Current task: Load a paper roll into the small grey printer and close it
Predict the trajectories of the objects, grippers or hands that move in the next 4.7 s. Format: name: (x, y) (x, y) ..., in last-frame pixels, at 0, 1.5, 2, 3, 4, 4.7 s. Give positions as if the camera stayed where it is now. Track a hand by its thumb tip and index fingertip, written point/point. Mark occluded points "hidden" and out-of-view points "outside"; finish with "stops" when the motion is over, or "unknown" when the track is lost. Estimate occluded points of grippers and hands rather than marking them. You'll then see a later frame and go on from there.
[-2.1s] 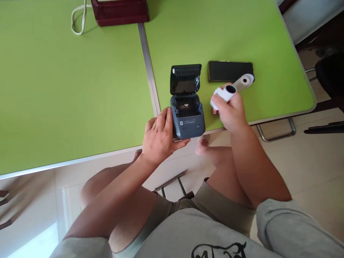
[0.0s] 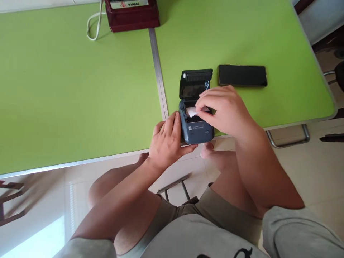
thick paper roll with narrow core: (194, 111) (199, 128) (199, 128) (197, 116) (255, 90) (252, 92)
left hand: (196, 145)/(180, 113) (193, 142)/(189, 116) (191, 144)/(180, 112) (194, 144)/(178, 115) (196, 143)/(179, 113) (198, 143)/(180, 112)
right hand: (199, 109)/(200, 116) (203, 113)/(219, 123) (205, 119)/(218, 127) (205, 109)/(197, 106) (237, 92)/(243, 90) (213, 101)/(221, 83)

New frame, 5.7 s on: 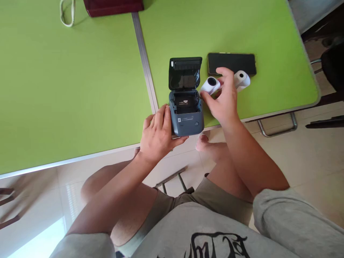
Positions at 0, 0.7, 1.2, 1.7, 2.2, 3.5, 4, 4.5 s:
thin paper roll with wide black core: (210, 86) (208, 87) (207, 88) (192, 93) (182, 102) (184, 103) (187, 110) (188, 121)
left hand: (187, 135)/(170, 106) (188, 135)/(171, 104) (189, 136)/(170, 106) (191, 138)/(171, 103) (186, 110)/(179, 99) (181, 103)/(169, 79) (172, 104)/(170, 75) (181, 110)/(183, 91)
right hand: (201, 94)/(213, 71) (204, 95)/(207, 78) (210, 92)/(209, 85) (197, 95)/(198, 91) (187, 107)/(186, 103) (190, 108)/(191, 110) (197, 122)/(195, 129) (196, 126)/(196, 132)

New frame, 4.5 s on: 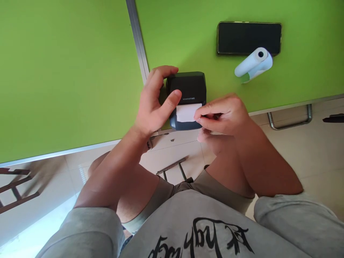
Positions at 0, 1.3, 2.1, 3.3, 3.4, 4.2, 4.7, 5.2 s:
left hand: (179, 100)/(183, 75) (188, 101)/(185, 77) (191, 100)/(188, 78) unknown
right hand: (197, 119)/(197, 127) (186, 92)/(214, 97) (194, 89)/(215, 101) (195, 90)/(216, 102) (194, 90)/(215, 102) (194, 87)/(212, 100) (190, 96)/(208, 100) (192, 92)/(212, 101)

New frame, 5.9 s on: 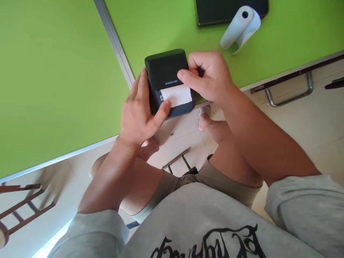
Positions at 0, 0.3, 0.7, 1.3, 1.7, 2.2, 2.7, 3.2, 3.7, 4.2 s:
small grey printer: (170, 85) (171, 86) (170, 88) (171, 87) (172, 92) stops
thin paper roll with wide black core: (177, 95) (177, 95) (177, 95) (177, 95) (177, 95) (171, 83) (223, 15) (202, 44) stops
thick paper roll with narrow core: (239, 28) (239, 28) (239, 28) (239, 28) (239, 28) (239, 28) (239, 28) (239, 28) (239, 28) (248, 3)
left hand: (173, 103)/(151, 66) (178, 121)/(152, 77) (175, 121)/(154, 79) (176, 123)/(154, 81) (178, 120)/(151, 82) (178, 121)/(151, 82) (177, 120)/(150, 83) (177, 120)/(151, 81) stops
right hand: (176, 75)/(198, 81) (175, 75)/(198, 81) (177, 79)/(199, 82) (177, 89)/(198, 73) (170, 44)/(188, 55) (179, 77)/(166, 72) outside/(213, 11) (191, 56)/(199, 42) (232, 37)/outside (230, 23)/outside

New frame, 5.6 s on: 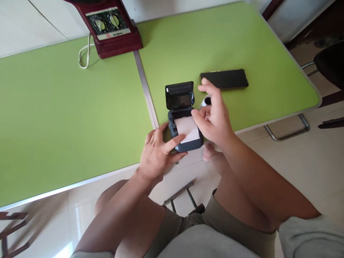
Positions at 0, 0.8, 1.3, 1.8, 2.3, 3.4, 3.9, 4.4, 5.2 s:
thick paper roll with narrow core: (186, 128) (189, 133) (189, 133) (189, 133) (189, 133) (189, 133) (189, 133) (188, 121) (264, 82)
left hand: (185, 150)/(184, 134) (187, 151)/(179, 124) (183, 149)/(177, 123) (189, 151)/(171, 120) (190, 152)/(171, 121) (191, 152)/(175, 120) (193, 152)/(176, 127) stops
right hand: (195, 109)/(194, 90) (189, 116)/(208, 125) (187, 118)/(206, 123) (194, 109)/(208, 124) (194, 112)/(205, 122) (188, 125)/(204, 117) (188, 105)/(202, 109) (187, 121)/(181, 116) (273, 79)/(258, 67)

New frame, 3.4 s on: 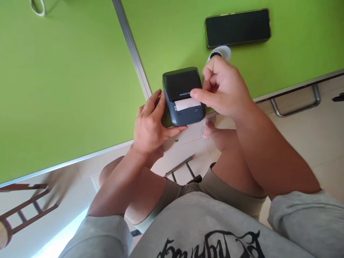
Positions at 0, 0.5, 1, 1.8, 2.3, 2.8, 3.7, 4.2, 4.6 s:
thin paper roll with wide black core: (217, 57) (217, 57) (217, 57) (217, 57) (217, 57) (217, 57) (202, 72) (187, 80) (183, 82)
thick paper roll with narrow core: (187, 104) (187, 104) (186, 92) (304, 17) (246, 43) (236, 45) stops
left hand: (189, 128)/(170, 91) (192, 128)/(172, 100) stops
right hand: (186, 95)/(206, 84) (186, 61)/(205, 68) (185, 92)/(177, 85) (323, 7)/outside (227, 51)/(231, 46) (227, 55)/(237, 25) (196, 81)/(185, 67) (184, 83)/(184, 79) (185, 86)/(190, 85)

